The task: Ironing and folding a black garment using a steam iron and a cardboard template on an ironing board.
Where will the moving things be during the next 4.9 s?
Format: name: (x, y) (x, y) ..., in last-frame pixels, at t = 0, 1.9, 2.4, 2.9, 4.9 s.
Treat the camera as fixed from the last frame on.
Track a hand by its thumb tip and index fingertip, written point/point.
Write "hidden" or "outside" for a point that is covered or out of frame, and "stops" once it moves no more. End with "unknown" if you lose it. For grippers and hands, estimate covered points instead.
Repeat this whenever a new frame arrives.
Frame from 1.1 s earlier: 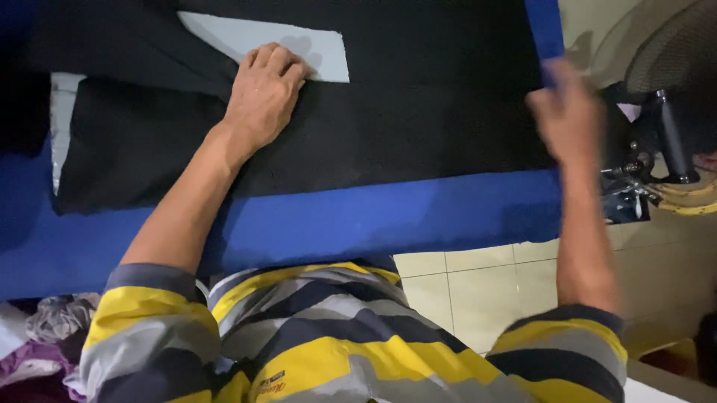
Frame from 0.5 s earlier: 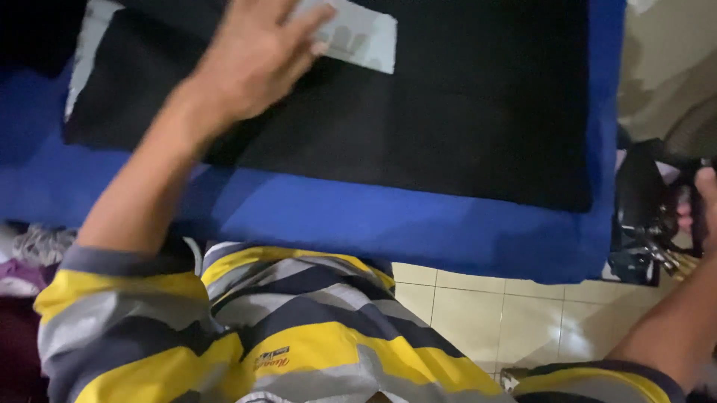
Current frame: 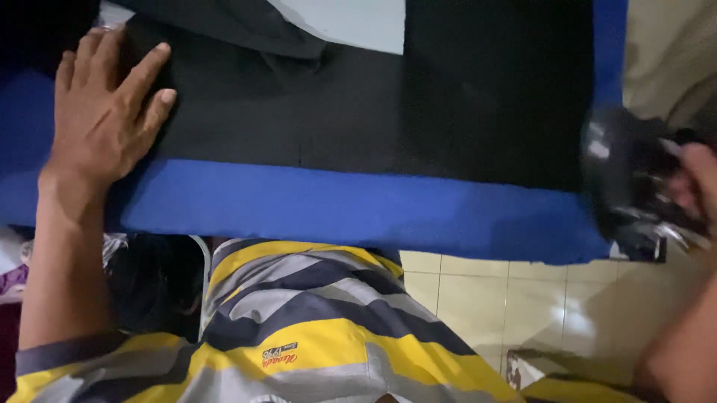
black long-sleeved garment: (358, 101) (358, 101) (358, 101) (358, 101) (309, 11)
black steam iron: (644, 179) (664, 177) (652, 188) stops
right hand: (653, 141)/(662, 151) (715, 130)/(704, 168) (705, 146)/(695, 175) (526, 127)/(542, 87) outside

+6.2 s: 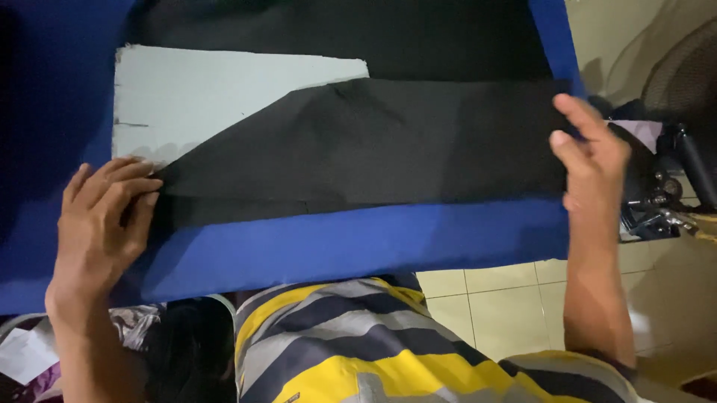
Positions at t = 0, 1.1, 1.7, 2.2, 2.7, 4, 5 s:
black long-sleeved garment: (370, 123) (382, 158) (379, 151) (396, 91) (390, 7) (354, 143) (325, 140)
black steam iron: (655, 179) (655, 179) (655, 179) (655, 179) (655, 179) (667, 169) (519, 172)
pale cardboard folding template: (218, 95) (218, 95) (218, 95) (218, 95) outside (240, 60) (240, 60)
left hand: (155, 198)/(161, 189) (373, 264)/(392, 221) (228, 284)/(245, 238) (220, 178)/(224, 147) (191, 52)/(212, 38) (332, 185)/(342, 153) (238, 162)/(242, 125)
right hand: (555, 138)/(561, 100) (676, 193)/(671, 187) (506, 263)/(514, 242) (491, 123)/(487, 117) (563, 16)/(562, 1) (689, 143)/(705, 150) unknown

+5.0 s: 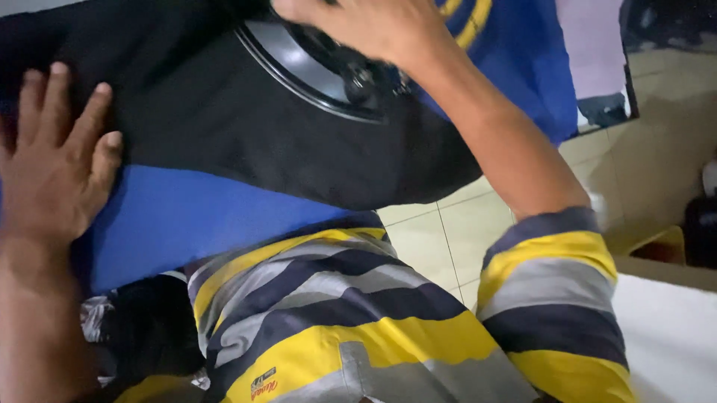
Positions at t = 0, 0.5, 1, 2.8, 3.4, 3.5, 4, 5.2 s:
black long-sleeved garment: (224, 90) (187, 90) (187, 90) (241, 99) (207, 78) (207, 80) (236, 108) (193, 83)
black steam iron: (471, 91) (333, 121) (259, 60) outside outside (457, 0) (417, 83) (317, 67)
left hand: (116, 139)/(104, 88) (103, 141)/(85, 88) (74, 133)/(59, 83) (75, 146)/(68, 108) (288, 182)/(288, 133) (329, 176)/(332, 123) (273, 22)/(318, 8) (56, 115)/(34, 49)

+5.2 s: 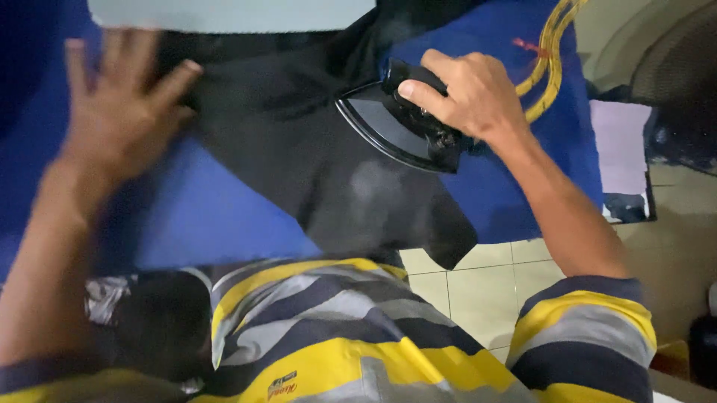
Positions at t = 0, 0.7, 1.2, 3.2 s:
black long-sleeved garment: (297, 112) (254, 81) (301, 120) (308, 135)
black steam iron: (403, 121) (253, 163) (422, 123) (527, 141)
left hand: (187, 113)/(196, 62) (117, 89)/(127, 49) (125, 91)/(132, 47) (308, 102)/(313, 73)
right hand: (406, 84)/(446, 84) (231, 135)/(280, 111) (432, 80)/(453, 63) (544, 110)/(557, 117)

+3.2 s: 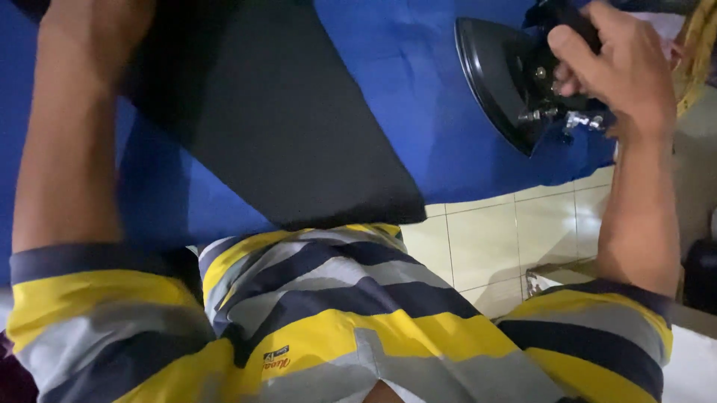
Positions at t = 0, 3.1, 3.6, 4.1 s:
black long-sleeved garment: (258, 90) outside hidden hidden
black steam iron: (527, 78) (676, 73) (667, 73) (667, 73)
left hand: (245, 47)/(248, 4) (215, 151)/(218, 145) unknown
right hand: (550, 35)/(567, 43) outside outside (482, 77)/(479, 69)

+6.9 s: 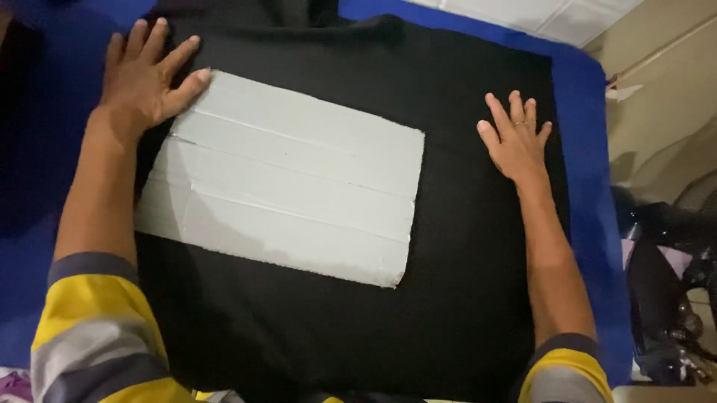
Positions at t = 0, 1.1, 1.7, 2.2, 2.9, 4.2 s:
black long-sleeved garment: (392, 213) (383, 238) stops
pale cardboard folding template: (286, 179) (286, 179) (243, 246) (219, 243) (215, 238) (244, 226)
left hand: (208, 76)/(197, 41) (174, 307)/(167, 244) (183, 303)/(182, 253) (168, 301)/(161, 251) (66, 323)/(59, 285) outside/(54, 402)
right hand: (485, 124)/(492, 96) (536, 282)/(546, 244) (376, 263)/(361, 232) (361, 271)/(348, 234) (360, 277)/(345, 242) (425, 331)/(413, 286)

